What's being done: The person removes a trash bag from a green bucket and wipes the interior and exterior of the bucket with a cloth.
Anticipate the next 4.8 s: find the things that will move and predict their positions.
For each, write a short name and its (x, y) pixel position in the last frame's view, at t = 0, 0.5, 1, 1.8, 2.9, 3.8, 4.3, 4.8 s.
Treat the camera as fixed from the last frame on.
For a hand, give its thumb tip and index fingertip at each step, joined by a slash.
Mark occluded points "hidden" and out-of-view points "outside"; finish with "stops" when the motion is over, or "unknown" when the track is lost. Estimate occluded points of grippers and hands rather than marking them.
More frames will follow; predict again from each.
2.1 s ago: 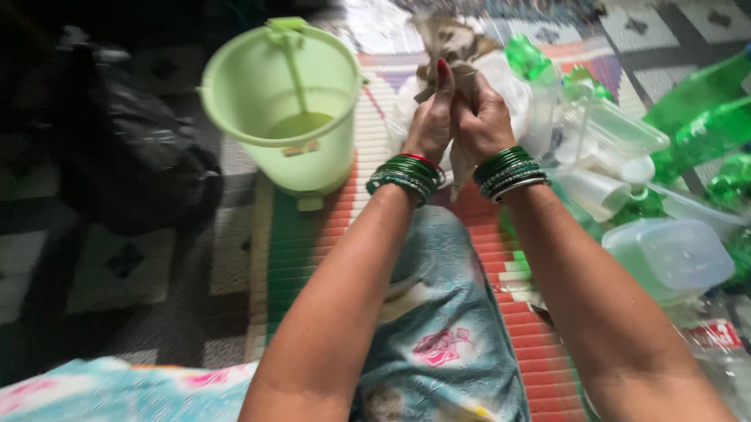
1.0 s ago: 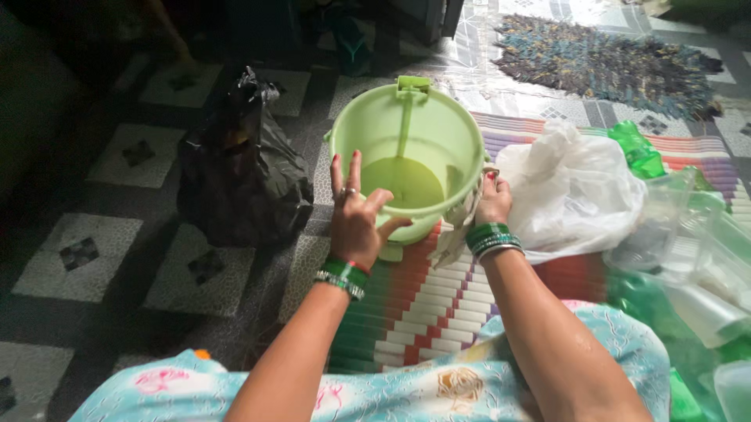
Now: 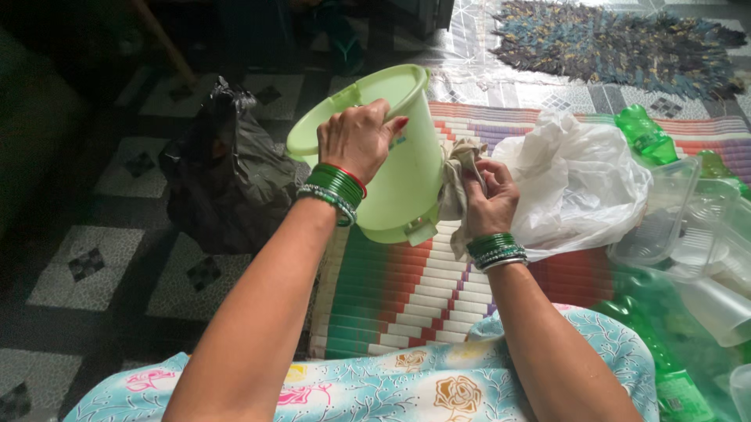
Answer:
light green plastic bucket: (383, 158) (368, 154) (369, 144) (369, 147) (366, 148) (368, 143) (366, 145) (379, 137)
beige cloth rag: (460, 184) (449, 147) (437, 108) (445, 120) (436, 110) (416, 126) (443, 196) (465, 183)
left hand: (404, 119)/(380, 126) (380, 91)/(379, 106) (396, 77)/(391, 95) (393, 81)/(389, 103) (414, 79)/(406, 95) (403, 85)/(388, 108) (390, 103)/(387, 120) (405, 125)/(391, 123)
right hand: (466, 172)/(472, 166) (465, 132)/(463, 117) (407, 123)/(414, 88) (450, 130)/(454, 110) (407, 112)/(429, 77) (422, 92)/(440, 64) (460, 156)/(440, 150) (474, 161)/(476, 149)

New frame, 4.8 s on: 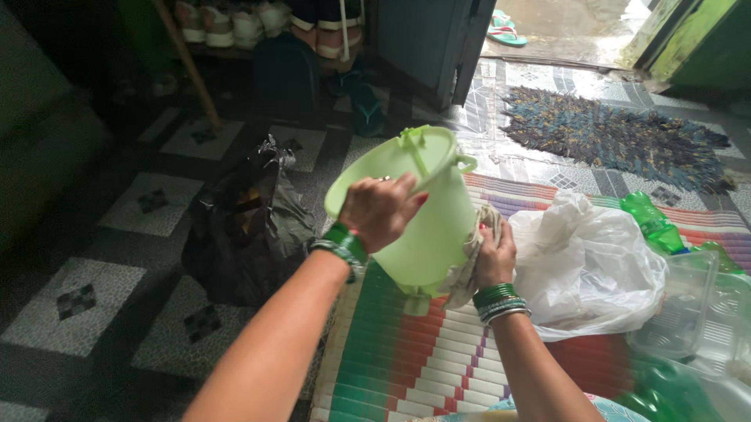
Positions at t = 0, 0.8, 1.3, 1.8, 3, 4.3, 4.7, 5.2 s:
beige cloth rag: (475, 249) (454, 218) (439, 197) (443, 230) (456, 234) (450, 203) (452, 168) (450, 174)
left hand: (427, 195)/(411, 190) (434, 155)/(426, 166) (425, 158)/(419, 169) (423, 156)/(416, 169) (434, 167)/(423, 182) (438, 139)/(431, 143) (442, 138)/(423, 161) (442, 142)/(428, 162)
right hand: (485, 228)/(487, 216) (462, 205)/(472, 189) (437, 189)/(455, 159) (461, 202)/(464, 187) (471, 204)/(470, 184) (460, 184)/(466, 165) (438, 176)/(446, 151) (466, 154)/(466, 135)

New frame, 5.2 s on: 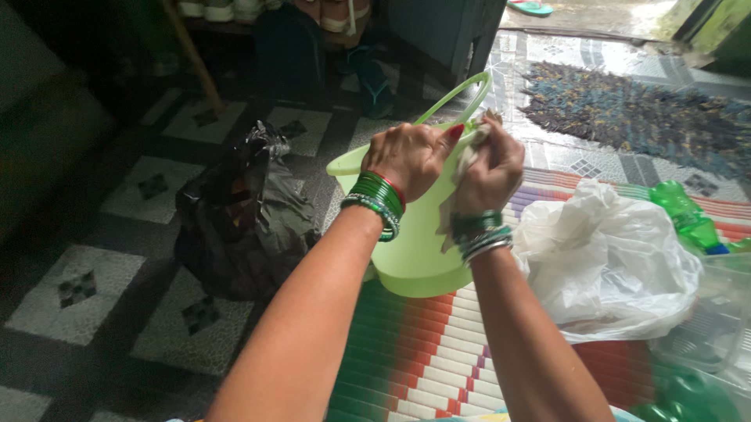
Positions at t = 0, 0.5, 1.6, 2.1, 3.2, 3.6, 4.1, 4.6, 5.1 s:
beige cloth rag: (466, 164) (458, 173) (424, 205) (457, 195) (463, 228) (448, 207) (446, 192) (455, 236) (455, 175)
left hand: (457, 130)/(441, 152) (459, 128)/(444, 151) (453, 119)/(436, 147) (453, 132)/(442, 149) (448, 124)/(436, 151) (449, 125)/(439, 145) (457, 125)/(443, 147) (447, 113)/(436, 139) (449, 117)/(440, 130)
right hand: (484, 142)/(485, 119) (476, 145)/(477, 129) (428, 184)/(436, 167) (479, 147)/(480, 142) (486, 192)/(490, 184) (465, 181)/(476, 163) (453, 177)/(472, 155) (435, 250)/(449, 224) (416, 187)/(435, 151)

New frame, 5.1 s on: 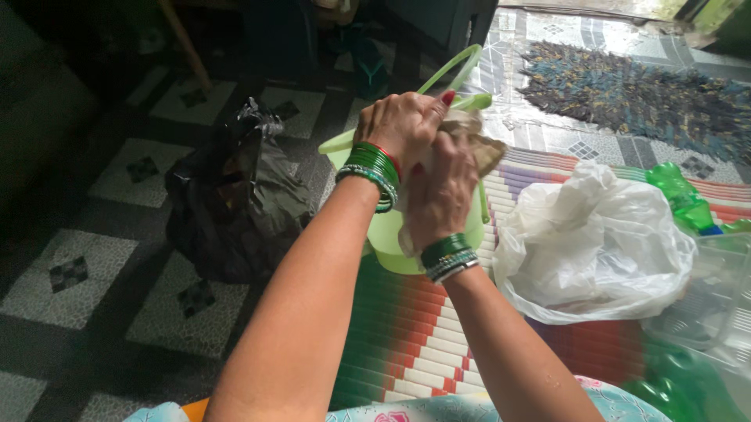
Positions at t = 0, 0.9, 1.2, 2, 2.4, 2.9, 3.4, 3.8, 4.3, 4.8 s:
beige cloth rag: (460, 152) (455, 173) (446, 239) (442, 256) (465, 252) (463, 246) (442, 184) (449, 216) (445, 163) (469, 231)
left hand: (455, 92)/(445, 107) (447, 95)/(435, 115) (426, 98)/(412, 127) (433, 117)/(419, 136) (431, 156)/(406, 147) (439, 145)/(412, 81) (420, 129)/(410, 120) (415, 127)/(407, 119) (413, 125)/(406, 115) (406, 121)/(401, 111)
right hand: (420, 165)/(440, 127) (449, 160)/(466, 129) (464, 211)/(482, 185) (465, 235)/(485, 211) (483, 235)/(500, 214) (466, 241)/(475, 212) (443, 185)/(447, 154) (449, 215)/(461, 186) (431, 177)/(437, 132) (460, 249)/(459, 217)

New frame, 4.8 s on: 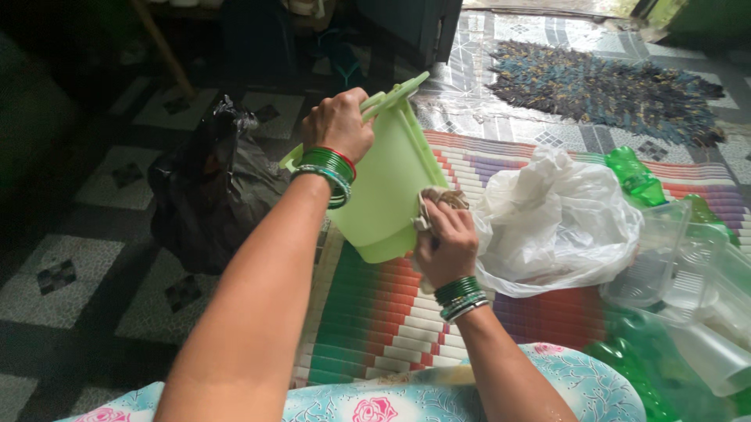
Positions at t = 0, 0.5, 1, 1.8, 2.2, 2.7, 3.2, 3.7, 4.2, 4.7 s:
light green plastic bucket: (375, 176) (394, 159) (389, 160) (387, 160) (388, 161) (384, 162) (377, 164) stops
beige cloth rag: (437, 213) (478, 189) (435, 167) (437, 181) (430, 132) (436, 187) (442, 144) (408, 103) (442, 184) (415, 137)
left hand: (372, 114)/(367, 106) (375, 118)/(376, 117) (419, 107)/(411, 89) (411, 106)/(403, 83) (414, 106)/(406, 83) (407, 109)/(399, 86) (387, 116)/(381, 92) (382, 116)/(377, 91) (372, 117)/(364, 92) (379, 114)/(370, 89)
right hand: (429, 231)/(426, 201) (481, 172)/(492, 154) (432, 173)/(429, 152) (432, 201)/(428, 189) (422, 149)/(417, 137) (435, 204)/(426, 198) (439, 133)/(431, 128) (400, 126)/(399, 97) (445, 157)/(432, 155) (413, 170)/(399, 162)

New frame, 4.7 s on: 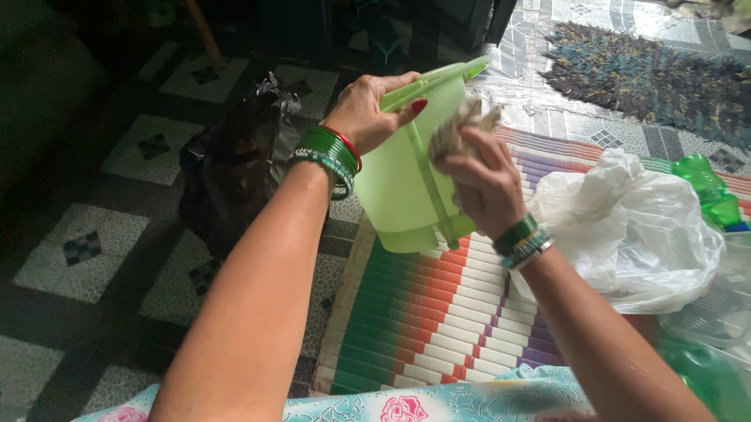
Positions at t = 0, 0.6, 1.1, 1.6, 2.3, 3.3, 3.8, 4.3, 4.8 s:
light green plastic bucket: (415, 162) (422, 161) (423, 167) (420, 166) (423, 168) (427, 174) (427, 176) (435, 173) (426, 173)
beige cloth rag: (464, 135) (471, 132) (480, 121) (484, 197) (481, 187) (492, 191) (477, 143) (489, 184) (459, 145)
left hand: (426, 106)/(416, 76) (445, 104)/(437, 75) (456, 110)/(446, 78) (441, 112)/(435, 79) (432, 118)/(425, 85) (446, 107)/(442, 94) (474, 103)/(460, 92) (458, 105)/(448, 88) (452, 109)/(444, 89)
right hand: (457, 171)/(443, 162) (460, 170)/(445, 147) (479, 119)/(484, 89) (487, 166)/(477, 154) (488, 156)/(468, 154) (507, 168)/(510, 152) (443, 151)/(470, 118) (494, 147)/(486, 144) (474, 117)/(471, 98)

